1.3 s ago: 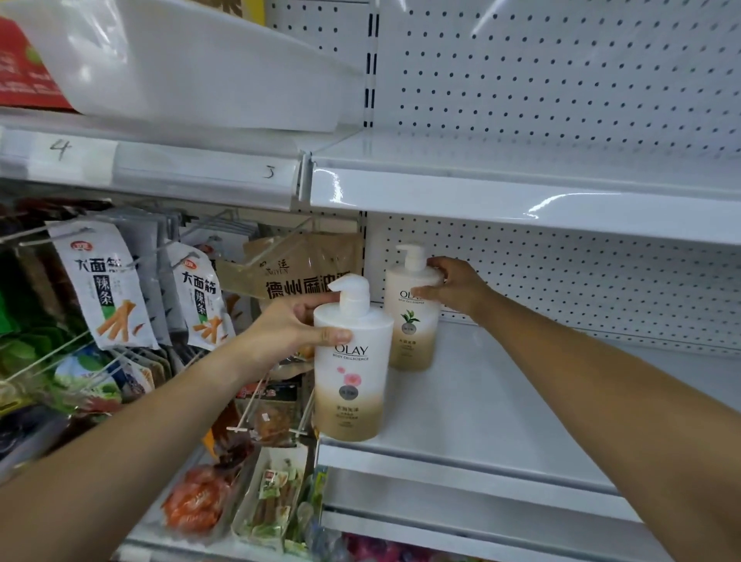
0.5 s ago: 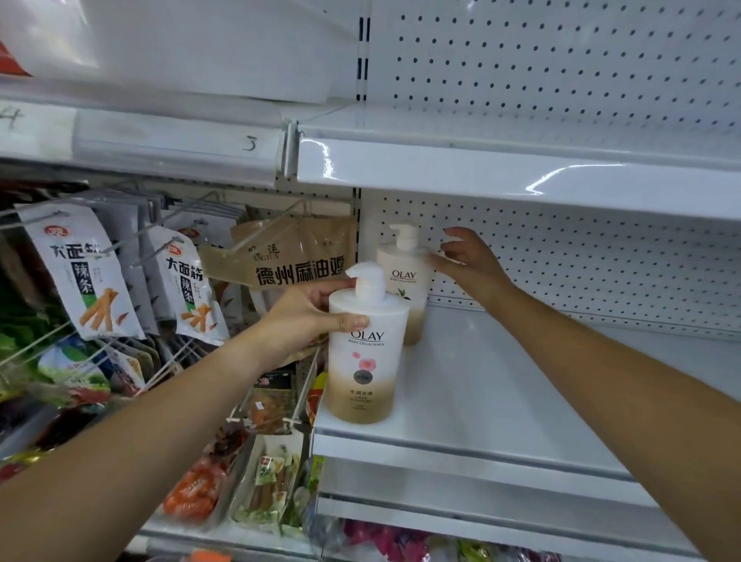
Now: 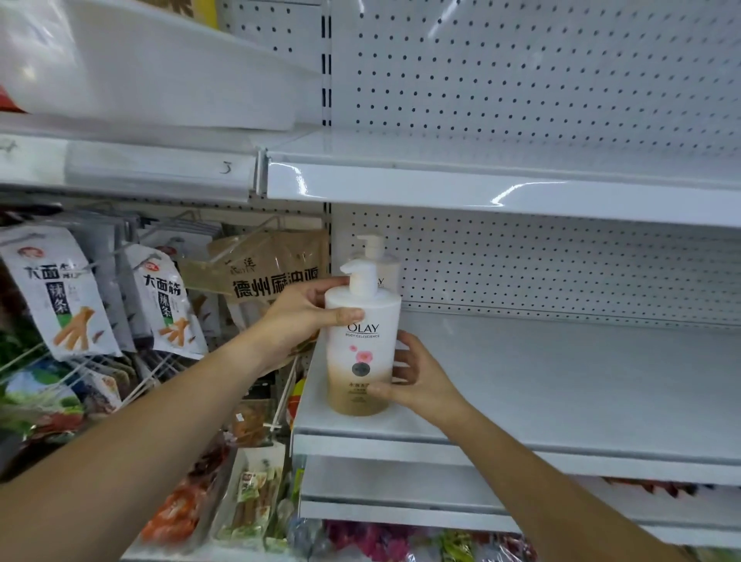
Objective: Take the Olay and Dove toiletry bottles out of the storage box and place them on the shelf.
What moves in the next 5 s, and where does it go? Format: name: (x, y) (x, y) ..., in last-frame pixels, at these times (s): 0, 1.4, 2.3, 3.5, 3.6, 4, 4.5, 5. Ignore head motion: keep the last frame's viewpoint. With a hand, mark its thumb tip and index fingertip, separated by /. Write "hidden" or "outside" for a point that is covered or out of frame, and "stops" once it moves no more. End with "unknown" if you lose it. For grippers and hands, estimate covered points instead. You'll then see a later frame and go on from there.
Olay pump bottle with pink flower label: (361, 348) (369, 339) (371, 338) (357, 315) stops
left hand: (361, 318)/(361, 283) (372, 314)/(365, 281) (367, 314)/(363, 283) (296, 489)/(249, 488) (282, 537)/(230, 544) outside outside outside
right hand: (369, 392)/(384, 337) (367, 378)/(380, 333) (368, 381)/(381, 333) (353, 427)/(355, 400) (337, 477)/(337, 446) outside outside outside

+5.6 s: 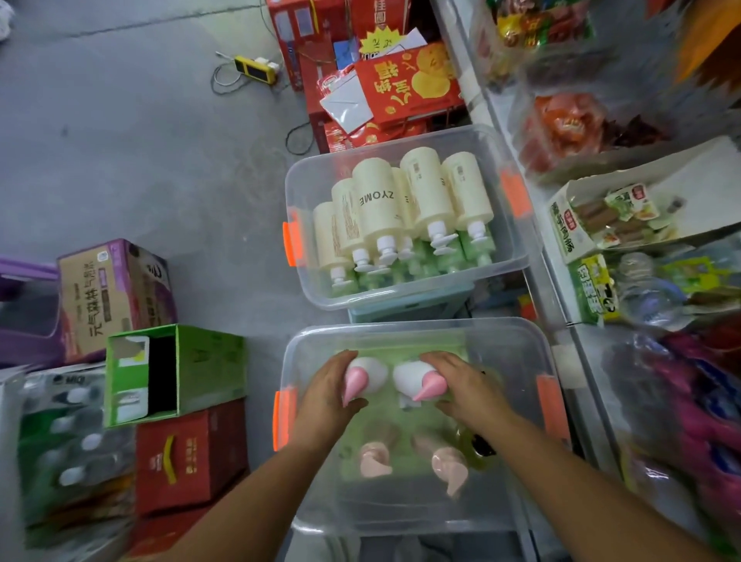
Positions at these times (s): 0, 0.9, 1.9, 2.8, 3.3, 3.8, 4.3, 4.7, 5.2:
white Dove bottle with pink pump: (365, 377) (393, 384) hidden hidden hidden hidden hidden hidden hidden
white Dove bottle with pink pump: (417, 379) (517, 400) hidden hidden hidden hidden hidden hidden hidden
left hand: (365, 405)/(352, 355) (396, 413)/(405, 332) unknown
right hand: (437, 403)/(424, 355) (526, 440)/(535, 354) unknown

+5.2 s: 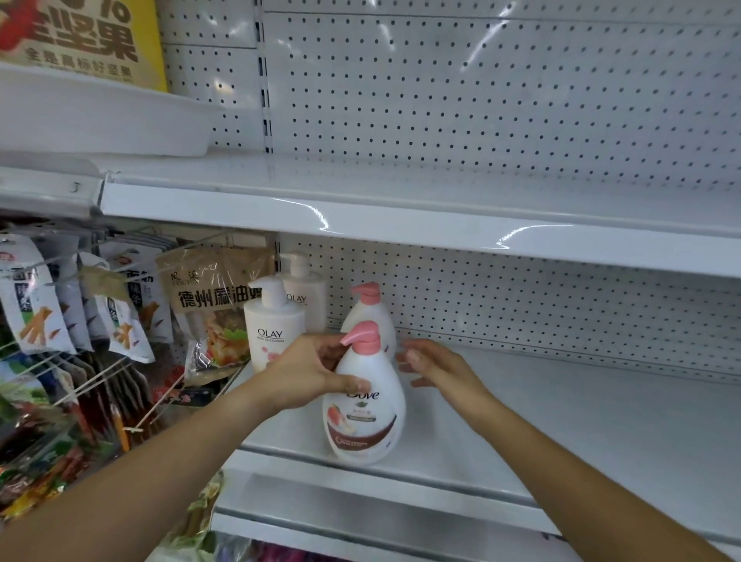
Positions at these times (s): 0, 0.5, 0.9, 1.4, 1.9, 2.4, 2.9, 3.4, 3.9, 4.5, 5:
white Dove bottle with pink pump: (364, 403) (373, 395) (368, 376) (372, 368) (371, 364) (371, 364) (368, 351) stops
left hand: (371, 387)/(371, 354) (387, 382)/(384, 344) (344, 326)/(341, 290) (300, 305)/(290, 270) (296, 307)/(287, 273) (293, 304)/(287, 273) (257, 335)/(258, 307) outside outside outside outside
right hand: (405, 354)/(399, 345) (372, 434)/(389, 368) (370, 409)/(383, 352) (366, 396)/(385, 347) (367, 393)/(385, 346) (365, 395)/(384, 349) (400, 393)/(410, 358) outside outside outside outside

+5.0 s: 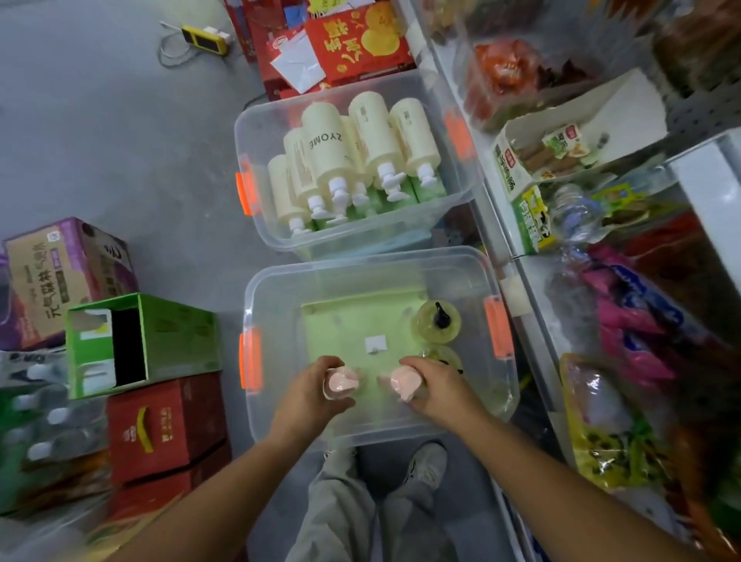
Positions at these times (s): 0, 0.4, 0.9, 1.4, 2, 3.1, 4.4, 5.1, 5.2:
slim pink pump bottle: (342, 384) (338, 380) (408, 358) hidden hidden hidden hidden hidden hidden
slim pink pump bottle: (402, 382) (405, 378) (566, 382) hidden hidden hidden hidden hidden hidden
left hand: (354, 404)/(343, 367) (345, 400)/(343, 361) (434, 379)/(443, 314) unknown
right hand: (404, 397)/(402, 361) (409, 396)/(408, 358) (580, 408)/(618, 336) unknown

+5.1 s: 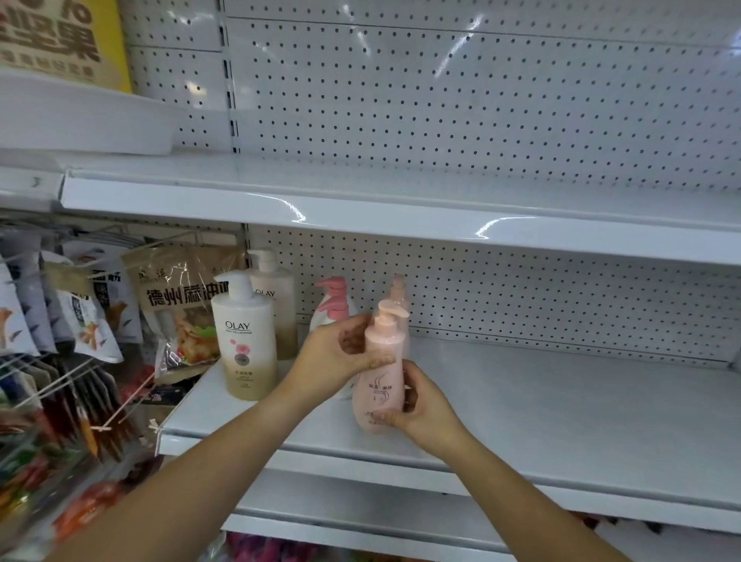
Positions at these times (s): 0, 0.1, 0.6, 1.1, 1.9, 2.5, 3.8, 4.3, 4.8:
slim pink pump bottle: (381, 374) (384, 365) (393, 358) stops
left hand: (390, 359)/(385, 322) (386, 341)/(369, 298) (350, 329)/(347, 299) (340, 330)/(342, 304) (344, 319)/(350, 300) (282, 480)/(269, 461) outside outside outside
right hand: (374, 414)/(383, 367) (378, 400)/(389, 355) (387, 387)/(397, 349) (388, 390)/(393, 351) (419, 372)/(425, 352) (377, 478)/(367, 449) outside outside outside

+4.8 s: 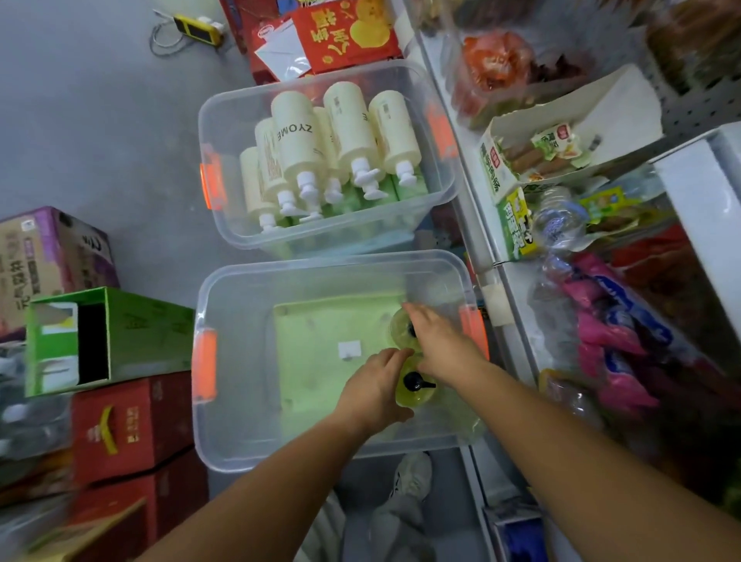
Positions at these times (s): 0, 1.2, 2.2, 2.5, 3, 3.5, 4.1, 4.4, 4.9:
yellow bottle with black pump: (413, 384) (383, 382) (377, 378) (352, 351) (412, 231) hidden hidden hidden hidden
yellow bottle with black pump: (408, 329) (405, 329) (397, 330) (404, 319) (709, 293) hidden hidden hidden hidden
left hand: (410, 418)/(407, 350) (379, 407)/(380, 348) (373, 409)/(371, 351) (357, 393)/(348, 323) (434, 309)/(425, 119) unknown
right hand: (423, 359)/(404, 298) (427, 339)/(405, 297) (401, 359)/(399, 301) (400, 355)/(415, 290) (674, 350)/outside unknown

